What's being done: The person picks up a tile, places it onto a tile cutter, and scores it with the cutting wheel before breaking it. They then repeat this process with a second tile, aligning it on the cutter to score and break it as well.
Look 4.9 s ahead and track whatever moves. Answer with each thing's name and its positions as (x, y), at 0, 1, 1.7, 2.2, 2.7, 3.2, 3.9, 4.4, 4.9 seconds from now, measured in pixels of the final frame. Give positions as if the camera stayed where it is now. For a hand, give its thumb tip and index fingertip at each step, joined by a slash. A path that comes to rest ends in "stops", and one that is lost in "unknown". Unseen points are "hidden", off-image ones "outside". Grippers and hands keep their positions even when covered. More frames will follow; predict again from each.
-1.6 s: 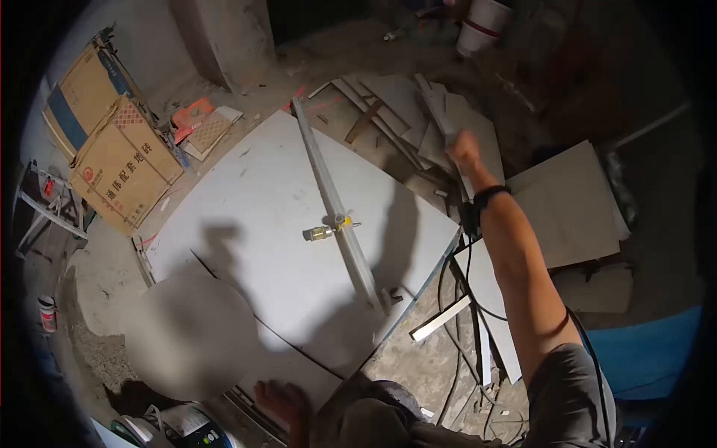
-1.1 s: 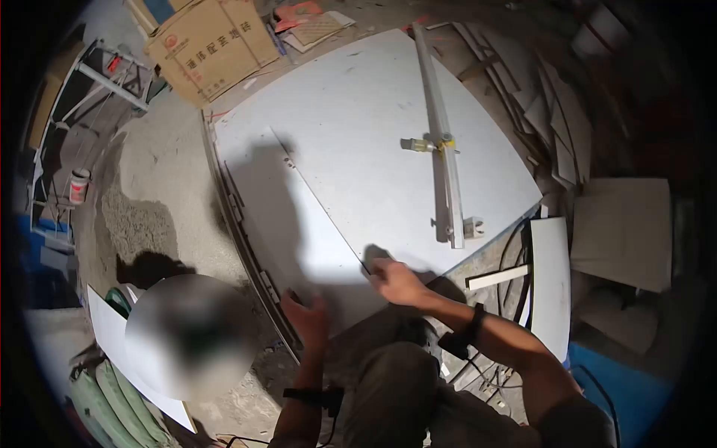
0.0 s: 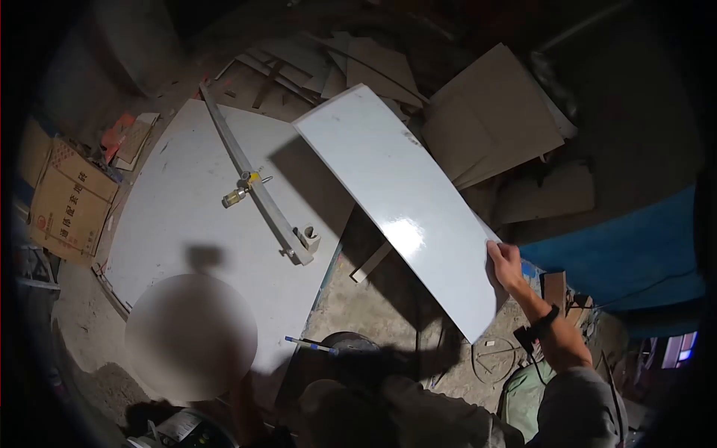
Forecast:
white rectangular tile: (401, 202) (406, 228) stops
white rectangular tile: outside outside outside outside (185, 349) (200, 313) (194, 319) (193, 327) (197, 330)
blue pen: (311, 345) (311, 345) (301, 304) (284, 299) (267, 294) (251, 288) (246, 293) (243, 304) hidden
left hand: (237, 339)/(245, 344) outside outside outside (232, 407)/(236, 403) (142, 329)/(140, 333) (138, 317)/(140, 321) (139, 319)/(138, 321) (161, 335)/(142, 343)
right hand: (488, 241)/(488, 259) (456, 245)/(460, 241) (313, 324)/(314, 317) (280, 333)/(286, 325) (217, 321)/(233, 330) (233, 305)/(250, 308) (224, 314)/(239, 313) (217, 325)/(232, 323) (218, 327)/(236, 318)

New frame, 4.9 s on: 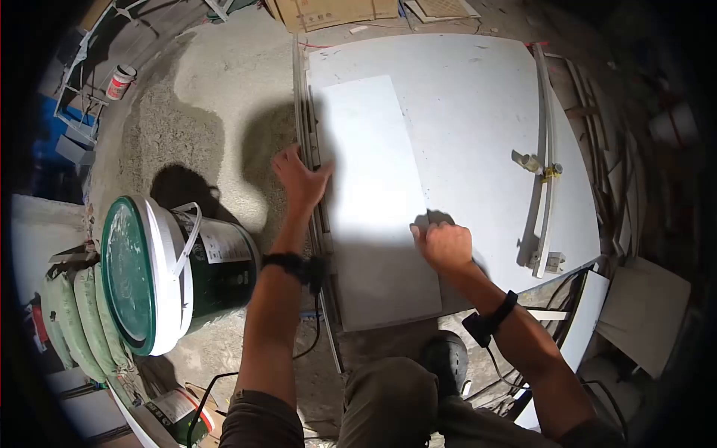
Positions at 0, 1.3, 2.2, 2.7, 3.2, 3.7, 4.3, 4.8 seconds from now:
tile cutter ruler bar with scoring handle: (550, 166) (546, 166) (521, 312) (431, 405) (442, 398) (437, 388) (443, 363) (428, 199)
left hand: (329, 162)/(297, 143) (359, 202)/(343, 163) (371, 366)/(384, 337) (331, 384)/(333, 368) (341, 388)/(342, 377) (334, 374)/(336, 366) (316, 341)/(323, 339) (289, 197)/(293, 201)
right hand: (414, 229)/(434, 240) (544, 177)/(543, 170) (532, 282)/(548, 277) (430, 400)/(435, 376) (431, 399)/(433, 380) (426, 390)/(429, 370) (422, 368)/(427, 344) (398, 197)/(415, 185)

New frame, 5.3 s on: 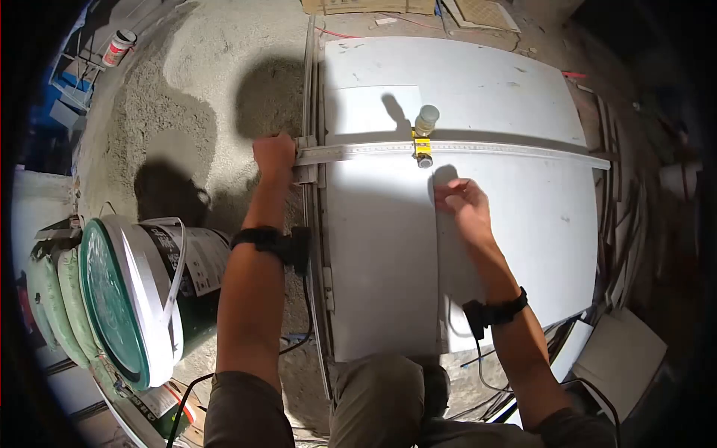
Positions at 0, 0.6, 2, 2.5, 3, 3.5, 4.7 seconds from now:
tile cutter ruler bar with scoring handle: (443, 148) (436, 116) (422, 77) (423, 72) (422, 72) (427, 90) (438, 163)
left hand: (284, 136)/(286, 139) (285, 101)/(284, 106) (289, 83)/(290, 88) (287, 85)/(289, 91) (288, 87)/(289, 96) (285, 105)/(285, 114) (292, 149)/(289, 182)
right hand: (451, 199)/(449, 188) (448, 173)/(448, 168) (389, 71)/(404, 77) (388, 70)/(398, 68) (389, 71)/(400, 68) (391, 86)/(400, 65) (413, 163)/(413, 133)

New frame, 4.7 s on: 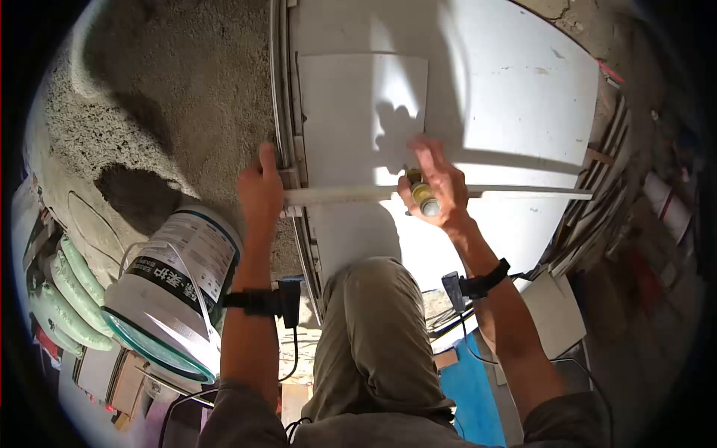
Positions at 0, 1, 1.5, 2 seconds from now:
tile cutter ruler bar with scoring handle: (431, 193) (427, 253) (424, 273) (420, 271)
left hand: (266, 147)/(268, 183) (282, 226)/(286, 237) (288, 243)/(290, 248) (289, 249)/(291, 255)
right hand: (406, 181)/(412, 147) (400, 249)/(404, 222) (400, 266)/(403, 244) (401, 266)/(403, 245)

